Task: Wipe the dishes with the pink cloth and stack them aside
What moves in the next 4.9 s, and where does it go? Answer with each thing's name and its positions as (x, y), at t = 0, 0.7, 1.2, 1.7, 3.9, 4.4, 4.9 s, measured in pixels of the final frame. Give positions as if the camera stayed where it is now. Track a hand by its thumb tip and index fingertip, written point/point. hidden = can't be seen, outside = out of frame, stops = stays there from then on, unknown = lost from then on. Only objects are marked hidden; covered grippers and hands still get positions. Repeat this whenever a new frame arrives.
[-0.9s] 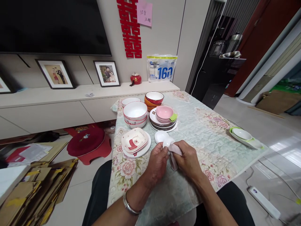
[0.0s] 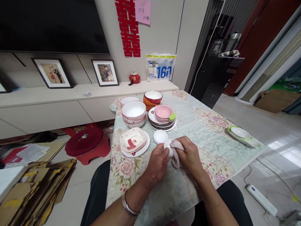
pink cloth: (176, 153) (182, 157) (187, 157) (187, 159) (176, 155) stops
left hand: (172, 148)/(171, 144) (171, 148)/(171, 143) (172, 146)/(177, 146) (169, 145)/(172, 141) (166, 142)/(169, 137) (166, 142)/(169, 137) (168, 142)/(172, 140)
right hand: (177, 147)/(174, 146) (179, 139)/(179, 141) (182, 142)/(181, 141) (183, 145)/(181, 142) (170, 158)/(169, 157) stops

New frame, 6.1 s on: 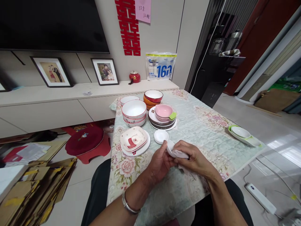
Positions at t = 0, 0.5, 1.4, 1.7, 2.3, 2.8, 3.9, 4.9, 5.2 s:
pink cloth: (181, 154) (187, 161) (182, 158) (178, 153) (177, 150) (178, 153) (174, 153) (171, 150) (170, 146)
small white dish: (171, 149) (172, 150) (172, 147) (172, 148) (172, 157) (171, 152) (170, 157) (167, 150) (167, 148)
left hand: (167, 140)/(177, 146) (169, 142)/(175, 143) (178, 152)/(174, 138) (176, 149)/(180, 143) (179, 158)/(181, 150) (172, 153)/(172, 140) (172, 151)/(175, 148) (171, 153)/(173, 148) (169, 149)/(171, 151)
right hand: (174, 159)/(172, 157) (179, 158)/(175, 156) (178, 154)/(175, 152) (177, 148)/(174, 146) (177, 148)/(170, 143) (175, 147)/(175, 150) (176, 149)/(170, 144) (174, 147)/(167, 145) (174, 146)/(168, 139)

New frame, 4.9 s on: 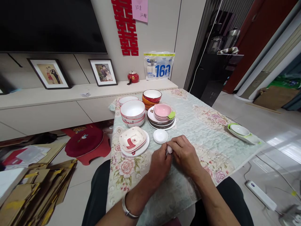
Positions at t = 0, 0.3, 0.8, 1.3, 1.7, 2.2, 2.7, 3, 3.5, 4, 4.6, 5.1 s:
pink cloth: (170, 150) (169, 146) (169, 148) (174, 145) (172, 147) (169, 150) (181, 142) (182, 142) (176, 148) (180, 141) (186, 149) (191, 156)
small white dish: (166, 150) (165, 148) (165, 150) (167, 148) (167, 149) (167, 149) (168, 148) (171, 147) (169, 144) (170, 145) (175, 142) (236, 125)
left hand: (171, 153)/(172, 148) (168, 148)/(170, 151) (168, 152)/(169, 152) (168, 148)/(170, 149) (167, 150)/(169, 152) (168, 153)/(171, 152) (170, 146)/(170, 141) (164, 141)/(172, 139) (172, 147)/(172, 136) (169, 144)/(167, 135) (167, 141)/(171, 138) (179, 150)/(179, 148)
right hand: (173, 147)/(166, 145) (173, 145)/(167, 139) (173, 146)/(166, 143) (175, 144)/(170, 142) (174, 146)/(168, 143) (173, 147)/(166, 145) (182, 137)/(177, 135) (181, 141)/(179, 136) (172, 147)/(169, 145) (182, 141)/(180, 140) (175, 150)/(173, 152) (235, 131)/(232, 130)

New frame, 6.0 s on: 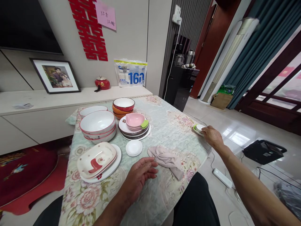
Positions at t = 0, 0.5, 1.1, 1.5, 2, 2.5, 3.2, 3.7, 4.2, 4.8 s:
pink cloth: (166, 158) (166, 158) (166, 158) (166, 158) (173, 168) (170, 168) (165, 180) stops
small white dish: (134, 148) (134, 148) (134, 148) (139, 145) (141, 159) (142, 158) (140, 159) (140, 164) (142, 159) (139, 157)
left hand: (152, 161)/(154, 160) (155, 166)/(154, 162) (154, 166)/(153, 162) (144, 155)/(150, 158) (133, 152)/(147, 152) (135, 151)/(146, 151) (138, 155)/(144, 154) (139, 155)/(145, 154) (138, 152)/(145, 151) (141, 156)/(143, 148)
right hand: (203, 131)/(202, 131) (155, 141)/(155, 145) (141, 144)/(145, 148) (145, 143)/(151, 148) (152, 153)/(151, 153) (155, 150)/(151, 149) (148, 161)/(140, 164) (142, 164)/(139, 165) (152, 149)/(148, 148) (144, 163)/(143, 167)

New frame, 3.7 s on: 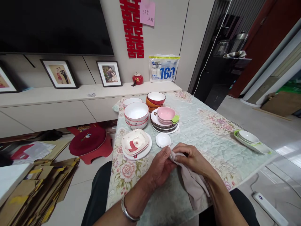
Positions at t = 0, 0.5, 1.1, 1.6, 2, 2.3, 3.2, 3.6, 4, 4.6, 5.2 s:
pink cloth: (191, 178) (190, 179) (190, 179) (183, 173) (183, 174) (182, 174) (183, 173) (183, 174) stops
small white dish: (172, 156) (173, 152) (171, 150) (172, 158) (169, 157) (169, 158) (168, 155) (170, 155) (168, 155) (167, 153) (169, 152)
left hand: (171, 147)/(176, 148) (169, 145)/(175, 145) (173, 149)/(173, 142) (172, 147)/(181, 145) (177, 155)/(176, 159) (176, 155)/(176, 160) (175, 154)/(175, 151) (174, 154)/(176, 153) (173, 152)/(174, 154) stops
right hand: (173, 156)/(170, 157) (182, 145)/(178, 144) (174, 157)/(172, 159) (176, 146)/(171, 142) (176, 149)/(170, 145) (175, 153)/(166, 149) (174, 150)/(169, 147) (177, 149)/(172, 148) (173, 148)/(171, 150) (176, 150)/(170, 148) (175, 147)/(173, 150)

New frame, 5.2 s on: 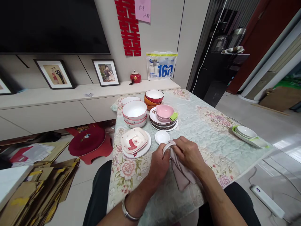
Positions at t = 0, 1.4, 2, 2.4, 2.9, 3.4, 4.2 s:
left hand: (170, 148)/(172, 150) (167, 148)/(170, 150) (167, 148)/(169, 149) (169, 148)/(171, 151) (169, 147)/(169, 142) (170, 144)/(175, 142) (172, 145)/(175, 139)
right hand: (174, 144)/(172, 147) (173, 144)/(175, 151) (171, 144)/(174, 152) (173, 145)/(172, 147) (176, 146)/(179, 155) (176, 146)/(176, 147) (175, 145)/(171, 145)

